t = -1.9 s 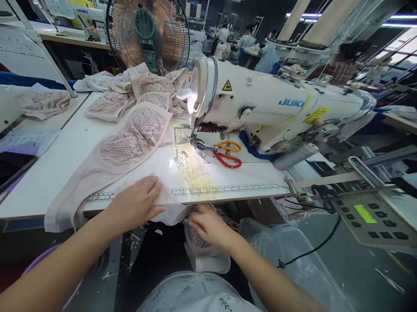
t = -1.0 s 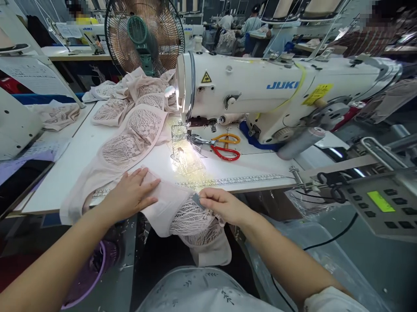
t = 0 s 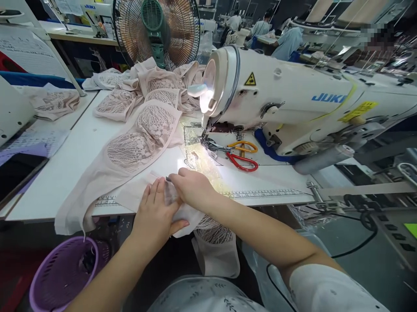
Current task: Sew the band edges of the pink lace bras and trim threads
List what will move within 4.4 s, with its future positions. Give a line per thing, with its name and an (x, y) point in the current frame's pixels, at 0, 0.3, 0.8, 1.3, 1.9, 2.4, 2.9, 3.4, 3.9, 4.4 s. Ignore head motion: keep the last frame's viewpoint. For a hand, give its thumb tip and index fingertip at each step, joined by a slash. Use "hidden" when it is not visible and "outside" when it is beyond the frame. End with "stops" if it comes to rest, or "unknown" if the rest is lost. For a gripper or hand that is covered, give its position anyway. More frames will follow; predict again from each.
small grey metal blade: (169, 179) (167, 178) (174, 179) (164, 178) (180, 183) (200, 190) (200, 192) (185, 185) (192, 191) (185, 185)
left hand: (185, 220)/(180, 198) (184, 220)/(179, 199) (184, 218)/(183, 193) (182, 217)/(179, 196) (179, 217)/(181, 192) (178, 216)/(181, 192) (188, 221)/(195, 198) stops
right hand: (178, 185)/(175, 185) (178, 188)/(174, 186) (187, 188)/(182, 187) (173, 187)/(172, 186) (192, 190)/(187, 192) (212, 199)/(208, 204) (205, 196)/(204, 201) (194, 191)/(189, 192) (205, 200)/(201, 202) (196, 194)/(192, 194)

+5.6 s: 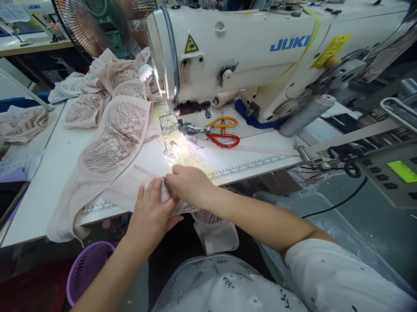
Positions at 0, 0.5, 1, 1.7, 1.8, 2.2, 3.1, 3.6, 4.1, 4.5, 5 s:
pink lace bra: (187, 209) (189, 206) (191, 203) (184, 208) (185, 209) (182, 212) (199, 204) (197, 210) (198, 210) (198, 209) (198, 206)
small grey metal blade: (165, 179) (181, 182) (197, 187) (199, 199) (211, 200) (209, 215) (198, 170) (174, 172) (185, 174) (174, 171) (183, 173)
left hand: (175, 213)/(178, 192) (176, 212)/(180, 188) (178, 211)/(178, 189) (156, 194)/(159, 177) (154, 192)/(158, 175) (150, 188)/(153, 171) (190, 197)/(186, 180) (191, 201)/(185, 183) (192, 200)/(187, 182) (191, 199)/(187, 183) (194, 200)/(189, 180)
right hand: (177, 184)/(175, 186) (190, 187)/(189, 191) (207, 194)/(205, 199) (208, 212)/(205, 217) (214, 209)/(212, 213) (212, 213)/(217, 218) (203, 172)/(207, 177) (181, 176)/(177, 175) (195, 180)/(194, 183) (187, 179)/(181, 176) (193, 179)/(192, 180)

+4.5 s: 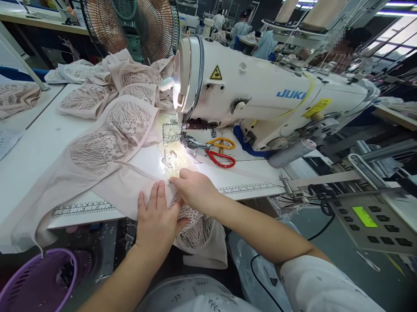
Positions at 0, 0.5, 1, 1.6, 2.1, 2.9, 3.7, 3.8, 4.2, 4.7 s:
pink lace bra: (187, 225) (188, 222) (189, 218) (188, 217) (169, 219) (187, 221) (176, 217) (176, 218) (177, 216) (178, 215)
small grey metal blade: (170, 180) (178, 185) (185, 186) (200, 181) (201, 218) (224, 184) (163, 182) (163, 183) (174, 183) (179, 184)
left hand: (181, 213)/(180, 195) (184, 215)/(184, 192) (182, 215)/(183, 193) (179, 214)/(181, 192) (151, 204)/(162, 193) (184, 212)/(181, 190) (183, 212)/(173, 192) (183, 211)/(173, 192) (178, 214)/(177, 192) (181, 212)/(177, 192)
right hand: (182, 191)/(176, 187) (188, 193)/(186, 194) (194, 193)/(192, 196) (205, 186)/(206, 190) (204, 224)/(208, 230) (229, 186)/(230, 193) (173, 190)/(170, 189) (173, 189)/(170, 189) (186, 191)/(183, 192) (190, 191)/(188, 193)

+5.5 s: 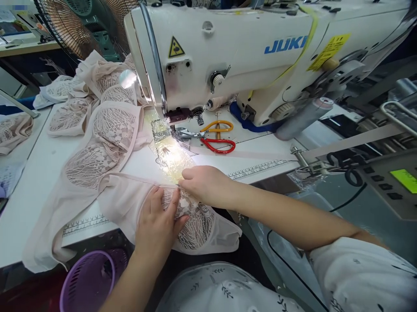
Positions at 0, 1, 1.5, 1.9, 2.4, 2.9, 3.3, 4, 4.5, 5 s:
small grey metal blade: (179, 184) (184, 181) (182, 185) (177, 186) (195, 191) (187, 188) (203, 194) (202, 195) (215, 195) (208, 192)
left hand: (181, 212)/(176, 191) (182, 211)/(176, 191) (185, 218)/(185, 195) (183, 220)/(183, 199) (183, 220)/(187, 197) (183, 219)/(186, 196) (184, 219)/(186, 196) (185, 218)/(187, 195) (184, 217)/(186, 194) (195, 199)/(190, 190)
right hand: (191, 187)/(189, 191) (196, 186)/(195, 190) (190, 192)/(187, 190) (185, 195)/(183, 193) (205, 201)/(203, 203) (197, 198)/(194, 199) (213, 204)/(209, 205) (214, 206)/(209, 207) (225, 200)/(214, 195) (215, 195)/(208, 192)

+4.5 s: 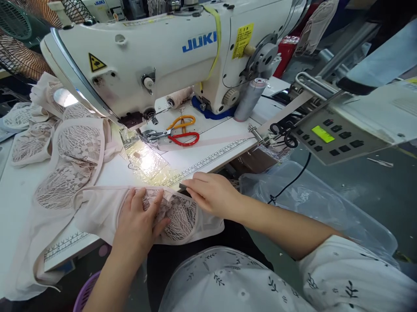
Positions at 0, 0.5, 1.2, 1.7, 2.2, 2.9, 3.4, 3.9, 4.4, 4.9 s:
pink lace bra: (160, 215) (157, 217) (152, 218) (151, 220) (151, 224) (155, 224) (156, 227) (159, 221) (160, 215) (171, 248)
small grey metal blade: (182, 186) (179, 185) (195, 160) (211, 134) stops
left hand: (163, 214)/(161, 192) (167, 194)/(163, 188) (163, 200)/(162, 189) (154, 209)/(161, 200) (152, 215)/(160, 205) (142, 218)/(143, 208) (137, 219)/(143, 206) (139, 220)/(147, 206) (144, 208)/(148, 195) unknown
right hand: (189, 189)/(183, 187) (184, 187)/(179, 186) (199, 162)/(193, 159) (193, 154)/(190, 152) (159, 194)/(160, 197) (170, 183)/(173, 185) (150, 191)/(154, 194) (154, 178)/(158, 178) (153, 162)/(154, 164) (252, 164)/(253, 170)

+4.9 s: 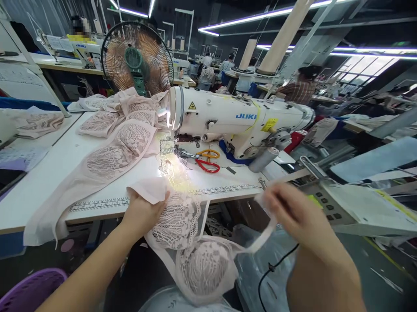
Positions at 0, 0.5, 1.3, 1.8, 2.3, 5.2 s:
pink lace bra: (182, 238) (171, 213) (168, 207) (167, 214) (179, 220) (175, 182)
right hand: (271, 194)/(267, 202) (188, 229)/(173, 211) (208, 167)/(202, 164) (200, 234)/(188, 224) unknown

